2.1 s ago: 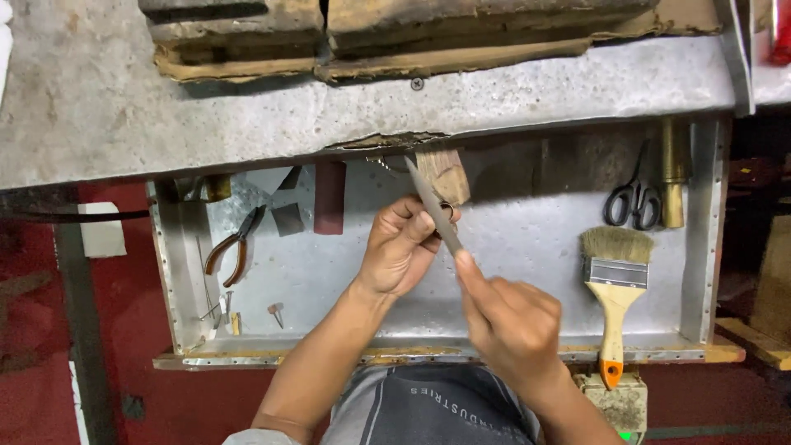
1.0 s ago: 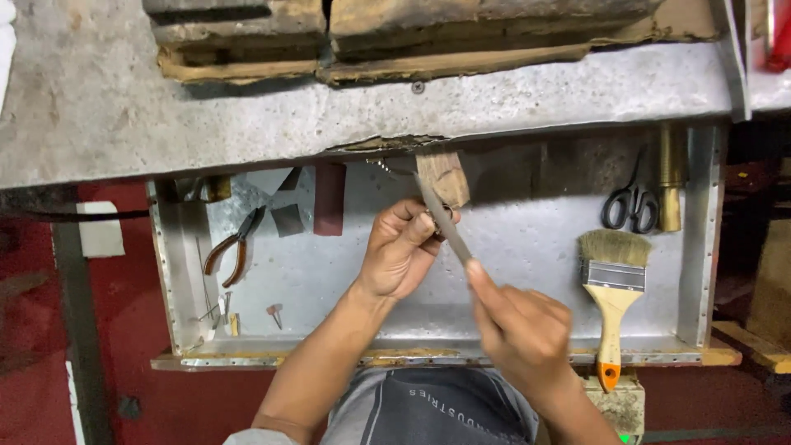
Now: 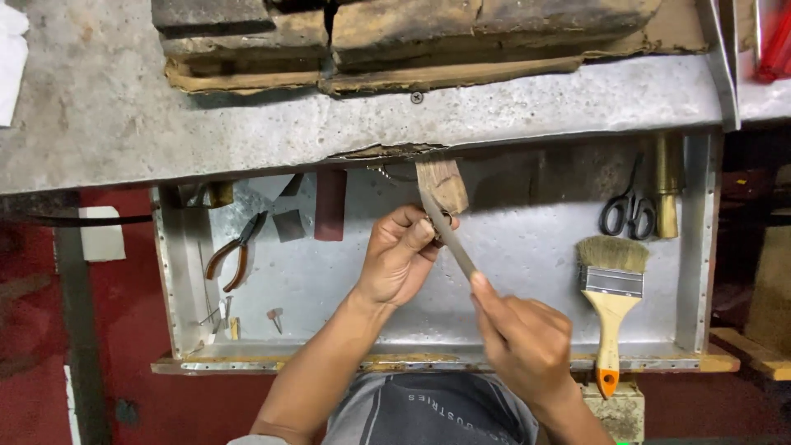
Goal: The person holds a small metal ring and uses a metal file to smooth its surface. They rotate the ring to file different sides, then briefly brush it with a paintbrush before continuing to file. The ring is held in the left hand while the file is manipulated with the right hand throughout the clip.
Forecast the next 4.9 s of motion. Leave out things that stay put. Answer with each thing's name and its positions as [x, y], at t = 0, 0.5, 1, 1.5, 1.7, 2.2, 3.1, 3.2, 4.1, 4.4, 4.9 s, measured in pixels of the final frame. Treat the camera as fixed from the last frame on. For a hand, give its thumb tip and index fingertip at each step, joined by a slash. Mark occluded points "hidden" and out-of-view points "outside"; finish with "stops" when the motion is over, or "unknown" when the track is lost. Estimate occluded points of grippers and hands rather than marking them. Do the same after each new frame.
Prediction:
flat tapered metal file: [460, 255] [476, 256] [488, 242] [471, 269] [466, 261] [445, 236] [475, 257] [459, 245] [449, 231] [447, 227] [451, 244]
small metal ring: [442, 222] [450, 249] [472, 284] [436, 226] [435, 233] [439, 221] [437, 232] [436, 235] [436, 234] [438, 234] [440, 222]
left hand: [430, 227]/[431, 225] [441, 253]/[440, 260] [467, 301]/[470, 290] [425, 231]/[429, 229] stops
right hand: [479, 296]/[480, 282] [476, 292]/[498, 258] [482, 290]/[490, 268] [485, 305]/[498, 280] [491, 301]/[489, 285] [481, 279]/[472, 261] [502, 293]/[501, 275] [490, 287]/[485, 272] [479, 272]/[475, 255] [476, 266]/[473, 247] [476, 288]/[477, 269]

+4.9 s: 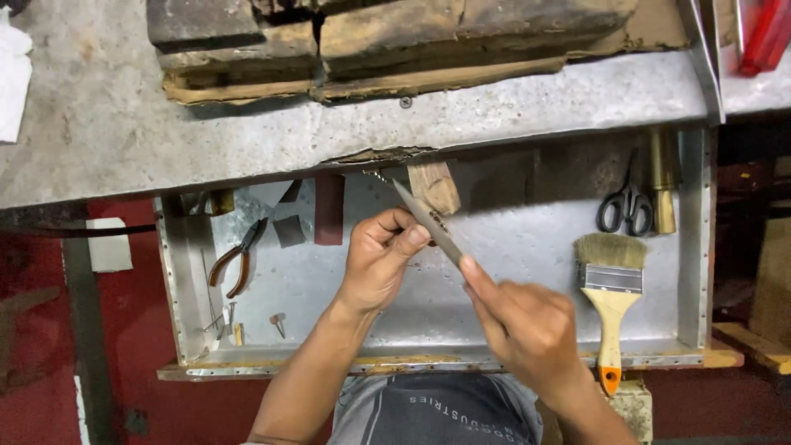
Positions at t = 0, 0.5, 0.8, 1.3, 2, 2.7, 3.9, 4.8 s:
flat tapered metal file: [445, 244] [458, 264] [446, 248] [457, 265] [446, 246] [441, 229] [442, 231] [446, 241]
right hand: [472, 286]/[471, 268] [482, 304]/[481, 284] [470, 293]/[470, 273] [482, 306]/[481, 285] [469, 290]/[469, 270] [468, 270]/[465, 250] [472, 269]/[467, 251] [471, 282]/[470, 262]

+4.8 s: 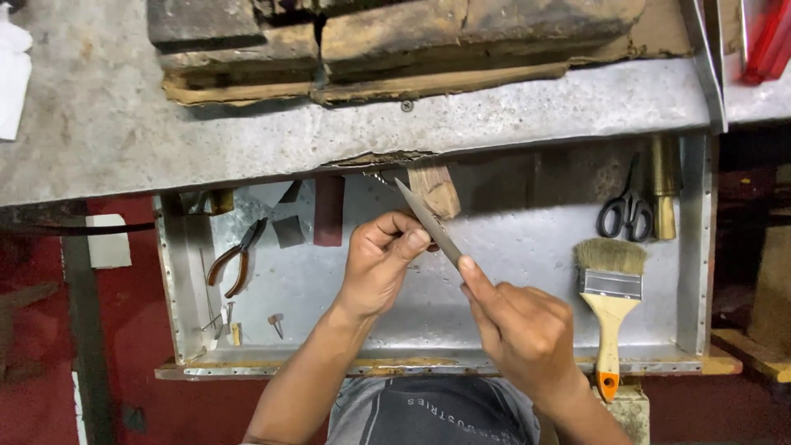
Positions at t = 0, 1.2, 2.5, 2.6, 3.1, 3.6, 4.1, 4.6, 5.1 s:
flat tapered metal file: [445, 244] [449, 257] [464, 257] [436, 235] [440, 236] [465, 279] [455, 269] [435, 235] [445, 251]
left hand: [424, 234]/[423, 237] [421, 236]/[418, 238] [426, 236]/[425, 234] [420, 233]/[419, 236] [427, 244]/[425, 251] [439, 256]/[436, 237] [423, 232]/[430, 232] stops
right hand: [470, 285]/[469, 266] [470, 302]/[470, 278] [489, 298]/[483, 278] [468, 275]/[458, 257] [470, 277]/[465, 258] [476, 326]/[484, 298] [471, 319]/[474, 292] [464, 280]/[455, 257] [479, 297]/[466, 278]

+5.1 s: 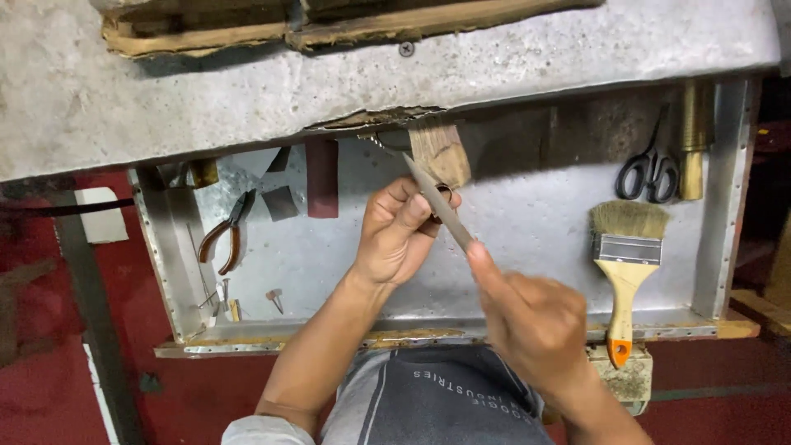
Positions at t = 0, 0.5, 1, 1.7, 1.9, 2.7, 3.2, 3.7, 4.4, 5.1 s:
flat tapered metal file: [455, 226] [474, 244] [447, 214] [454, 217] [458, 236] [465, 242] [439, 208] [458, 223] [442, 209] [455, 226]
right hand: [491, 275]/[478, 256] [511, 289]/[492, 269] [486, 257]/[467, 244] [492, 261]/[474, 245] [491, 288]/[477, 266] [488, 290]/[483, 275] [472, 250]/[460, 234] [480, 269]/[481, 256] [471, 253]/[465, 233] [484, 269]/[475, 256]

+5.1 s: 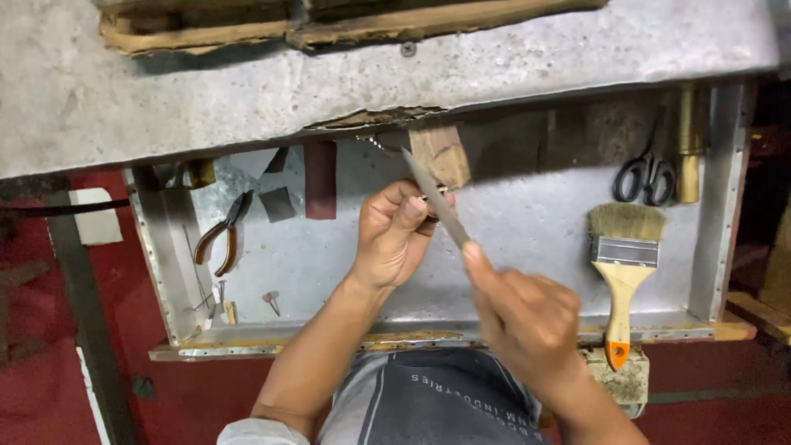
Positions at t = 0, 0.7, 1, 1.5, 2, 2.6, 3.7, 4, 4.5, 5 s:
flat tapered metal file: [454, 227] [477, 243] [469, 236] [477, 245] [457, 230] [469, 240] [458, 230] [478, 241] [463, 236] [447, 221]
right hand: [482, 271]/[473, 258] [501, 287]/[497, 266] [492, 280]/[488, 261] [499, 285]/[496, 268] [483, 274]/[476, 259] [492, 284]/[489, 263] [489, 272]/[482, 259] [501, 281]/[501, 260] [494, 283]/[484, 262] [487, 266]/[468, 246]

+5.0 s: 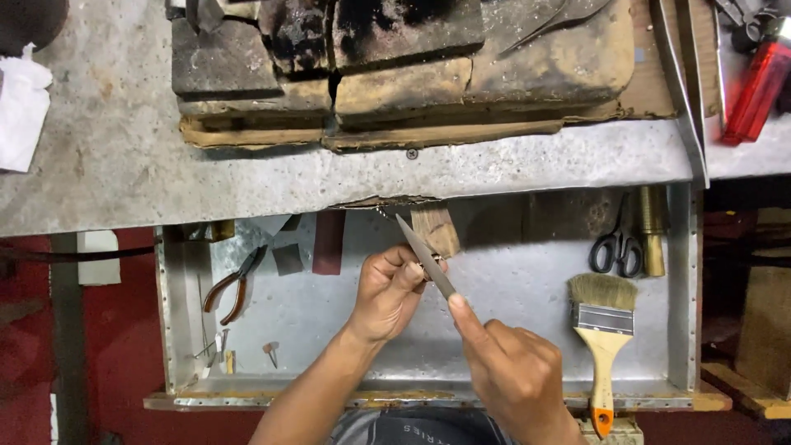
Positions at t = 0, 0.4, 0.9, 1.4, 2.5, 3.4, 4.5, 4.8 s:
flat tapered metal file: [440, 279] [440, 277] [467, 305] [452, 288] [453, 291] [445, 279] [438, 274] [437, 273]
right hand: [476, 321]/[458, 303] [469, 319]/[457, 303] [484, 344]/[481, 326] [467, 333]/[465, 314] [468, 335]/[466, 318] [470, 316]/[465, 298] [466, 313]/[457, 295] [462, 313]/[456, 296]

